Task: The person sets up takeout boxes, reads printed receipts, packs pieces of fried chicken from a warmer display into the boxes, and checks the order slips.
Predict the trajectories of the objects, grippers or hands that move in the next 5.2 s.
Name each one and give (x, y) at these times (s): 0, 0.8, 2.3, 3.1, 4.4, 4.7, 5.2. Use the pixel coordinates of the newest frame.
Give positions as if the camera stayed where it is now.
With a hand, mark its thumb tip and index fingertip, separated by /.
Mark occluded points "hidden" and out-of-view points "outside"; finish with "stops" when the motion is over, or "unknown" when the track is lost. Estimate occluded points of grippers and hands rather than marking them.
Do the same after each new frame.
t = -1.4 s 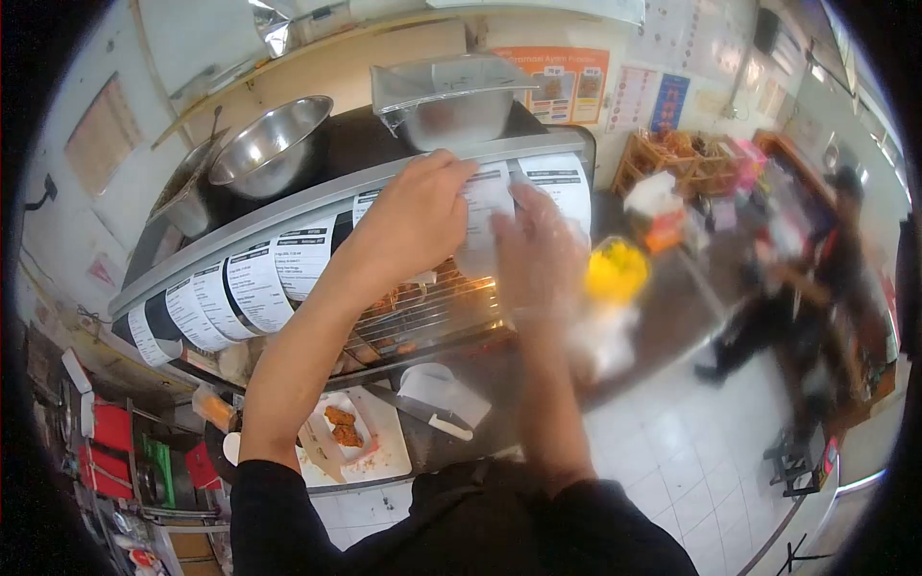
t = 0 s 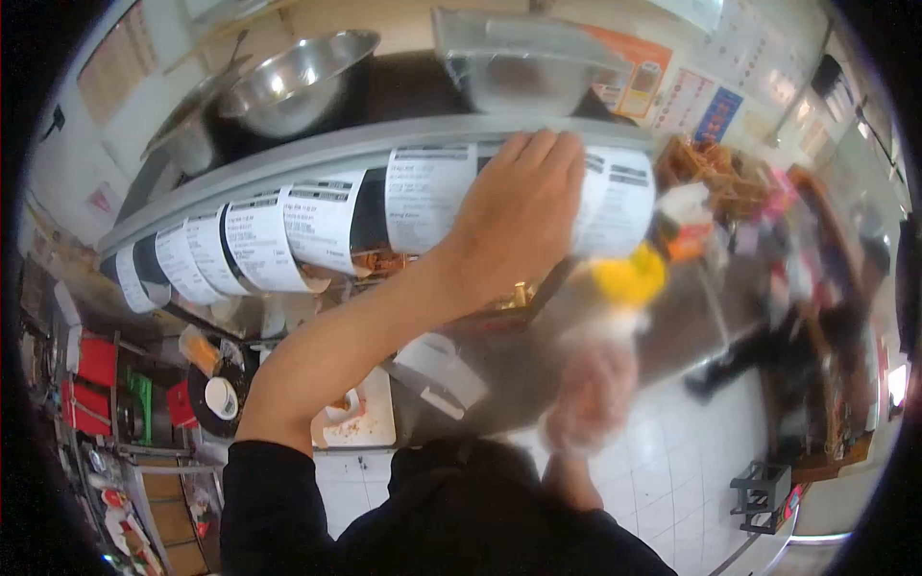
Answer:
printed order slip: (436, 366) (420, 362) (549, 210) (538, 200) stops
printed receipt with dark header: hidden hidden hidden hidden (458, 388) (458, 383) (463, 360)
long receipt with QR code: hidden hidden hidden hidden (385, 419) (375, 417) (218, 304)
left hand: (566, 194)/(574, 162) (429, 408)/(428, 386) (480, 175)/(524, 155) (410, 263)/(438, 212) (396, 437)/(400, 419) (384, 444)/(387, 421) (234, 333)/(242, 293)
right hand: (580, 360)/(594, 337) (462, 380)/(463, 368) (562, 229)/(570, 225) (472, 388)/(474, 386) (453, 419)/(459, 395) (454, 413)/(460, 393) (491, 370)/(494, 327)

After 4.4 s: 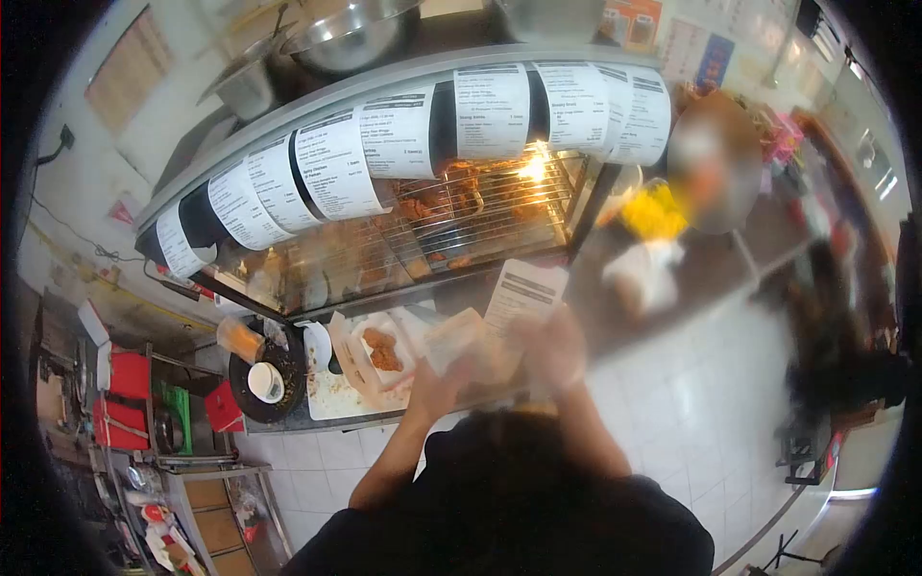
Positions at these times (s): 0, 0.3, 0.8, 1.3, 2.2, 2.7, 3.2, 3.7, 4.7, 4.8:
printed receipt with dark header: (521, 305) (521, 299) (530, 261) (453, 141) (423, 131) (419, 131) (415, 130) stops
long receipt with QR code: (455, 341) (446, 336) (326, 154) (321, 98) (352, 53) (408, 182) (489, 156) (609, 210) (483, 170) (471, 150)
left hand: (468, 357)/(469, 340) (458, 363)/(458, 341) (344, 173)/(349, 148) (304, 72)/(313, 93) (384, 68)/(370, 85) (396, 129)/(412, 107) (481, 161)/(486, 116) (542, 121)/(508, 71) (373, 112)/(386, 87) (367, 117)/(380, 90)
right hand: (525, 326)/(527, 305) (526, 319)/(528, 302) (562, 252)/(558, 213) (475, 119)/(484, 84) (482, 88)/(505, 61) (453, 240)/(447, 233) (528, 188)/(535, 166) (626, 227)/(638, 215) (525, 138)/(538, 130) (508, 128)/(519, 119)

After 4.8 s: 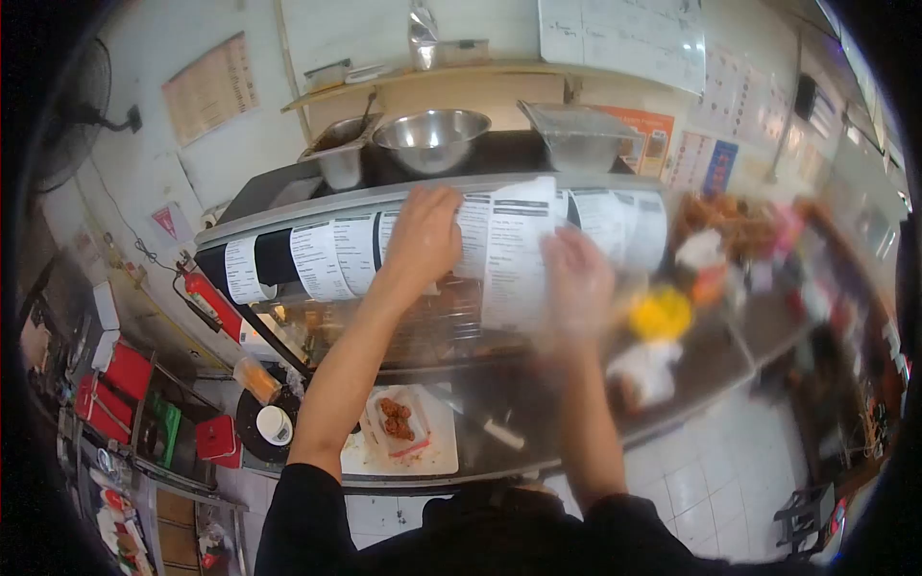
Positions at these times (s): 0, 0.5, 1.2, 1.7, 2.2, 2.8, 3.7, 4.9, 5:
long receipt with QR code: (519, 255) (583, 282) (569, 329) (508, 253) (477, 251) hidden hidden hidden hidden
short curled receipt: hidden hidden hidden hidden hidden hidden (321, 385) (264, 400) (261, 401)
left hand: (446, 217)/(458, 198) (473, 219)/(479, 194) (514, 215)/(513, 183) (424, 239)/(438, 212) (435, 214)/(454, 193) (483, 226)/(477, 205) (334, 387)/(321, 392) (215, 403)/(217, 400) (238, 405)/(239, 401)
right hand: (546, 242)/(554, 235) (612, 288)/(624, 279) (603, 319)/(612, 311) (543, 248)/(547, 230) (515, 223)/(520, 219) (522, 388)/(523, 384) (454, 442)/(458, 438) (263, 392)/(255, 378) (264, 392)/(258, 386)

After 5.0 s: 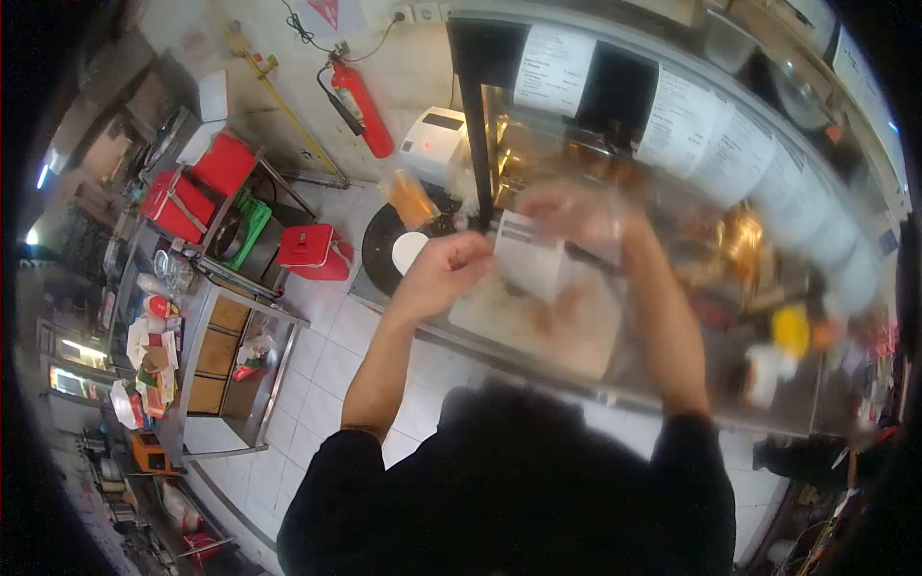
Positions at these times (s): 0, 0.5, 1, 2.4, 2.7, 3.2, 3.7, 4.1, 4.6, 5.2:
short curled receipt: (527, 256) (529, 245) (547, 264) (612, 181) (607, 218) (625, 269) (780, 344) (809, 354) (807, 341) (790, 318)
left hand: (488, 251)/(490, 246) (496, 240)/(498, 237) (504, 231)/(508, 228) (585, 150)/(580, 117) (540, 78)/(552, 53) (548, 57)/(558, 24) (850, 236)/(868, 222) (877, 234)/(888, 226) (855, 193)/(864, 179) (798, 126)/(802, 105)
right hand: (536, 244)/(519, 230) (575, 256)/(564, 242) (579, 271)/(579, 257) (621, 230)/(634, 224) (620, 251)/(626, 253) (640, 296)/(646, 286) (785, 367)/(785, 361) (814, 372)/(812, 374) (813, 359)/(813, 359) (803, 351)/(797, 341)

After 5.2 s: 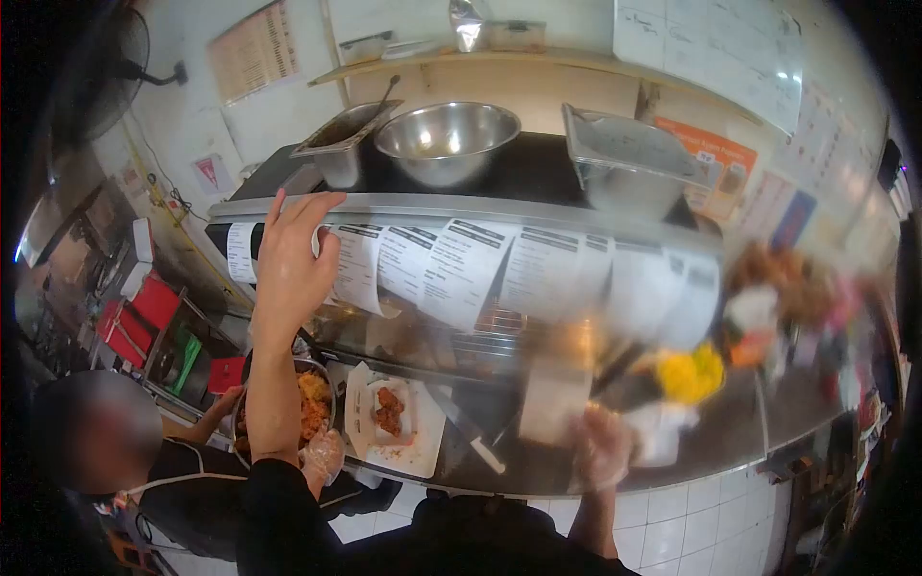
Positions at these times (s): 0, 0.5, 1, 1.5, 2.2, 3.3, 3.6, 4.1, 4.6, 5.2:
white takeout box with fried chicken: (386, 412) (386, 412) (386, 412) (386, 412) (386, 412) (386, 412) (386, 412) (419, 423) (400, 434) (394, 454)
short curled receipt: (555, 402) (531, 406) (496, 406) (422, 389) (283, 279) hidden hidden (328, 276) stops
left hand: (323, 230)/(337, 198) (305, 241)/(320, 212) (290, 252)/(302, 226) (232, 255)/(236, 232) (228, 272)/(235, 245) (293, 265)/(275, 239) (267, 280)/(239, 248) (439, 466)/(437, 464) (397, 452)/(391, 444) (376, 451)/(382, 445)
right hand: (584, 436)/(586, 422) (553, 433)/(556, 422) (506, 434)/(513, 425) (410, 423)/(421, 409) (279, 278)/(295, 271) (425, 458)/(429, 453) (448, 441)/(453, 435) (388, 422)/(390, 415) (370, 435)/(376, 432) (241, 393)/(239, 381)

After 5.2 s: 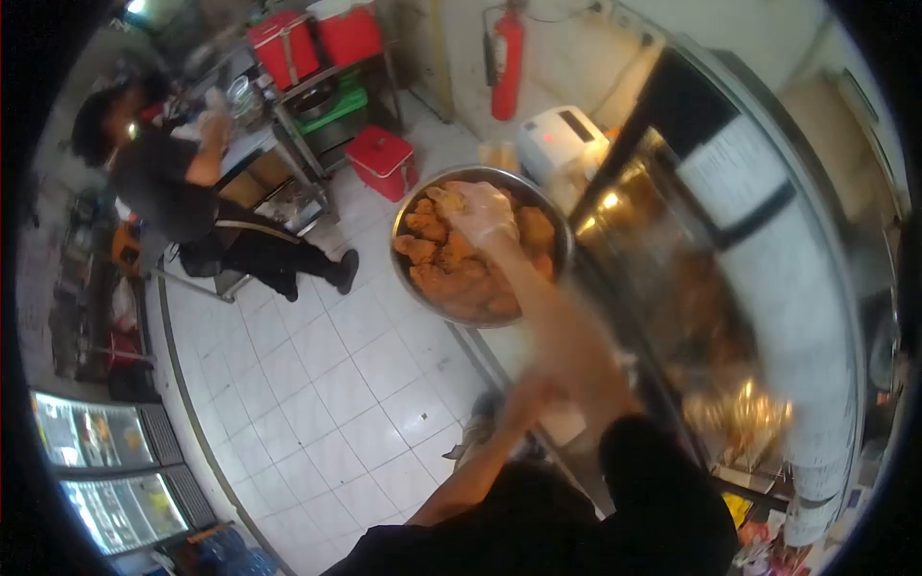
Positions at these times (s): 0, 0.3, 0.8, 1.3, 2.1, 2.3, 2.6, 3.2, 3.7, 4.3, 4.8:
white takeout box with fried chicken: (559, 396) (547, 371) (557, 388) (584, 398) (580, 389) (586, 389) (579, 385) (652, 472) (645, 459) stops
white takeout box with rice: (692, 527) (692, 527) (692, 527) (692, 527) (692, 527) (692, 527) (692, 527) (692, 527) (710, 522) (724, 531) (724, 531)
short printed order slip: (732, 173) (732, 173) (732, 173) (732, 173) (732, 173) (732, 173) (732, 173) (732, 173) (682, 256) (649, 470) (612, 549)
pale fried chicken drumstick: (451, 199) (642, 433) hidden hidden hidden hidden hidden hidden hidden hidden hidden
golden fried chicken piece: hidden hidden hidden (547, 271) (614, 364) (594, 389) (589, 384) (651, 480) (646, 468) stops
left hand: (554, 387)/(561, 383) (533, 390)/(534, 382) (560, 407)/(563, 388) (571, 394)/(563, 382) (561, 395)/(555, 382) (560, 385)/(554, 375) (551, 395)/(549, 391) (772, 213)/(757, 159) (670, 280)/(663, 262) (658, 469)/(653, 472) (618, 553)/(619, 545)
right hand: (455, 211)/(460, 193) (635, 442)/(641, 422) (688, 522)/(689, 522) (564, 272)/(560, 256) (652, 371)/(651, 372) (628, 408)/(629, 409) (628, 416)/(626, 418) (650, 509)/(652, 507) (698, 528)/(703, 525) (708, 542)/(704, 542) (687, 557)/(683, 550)

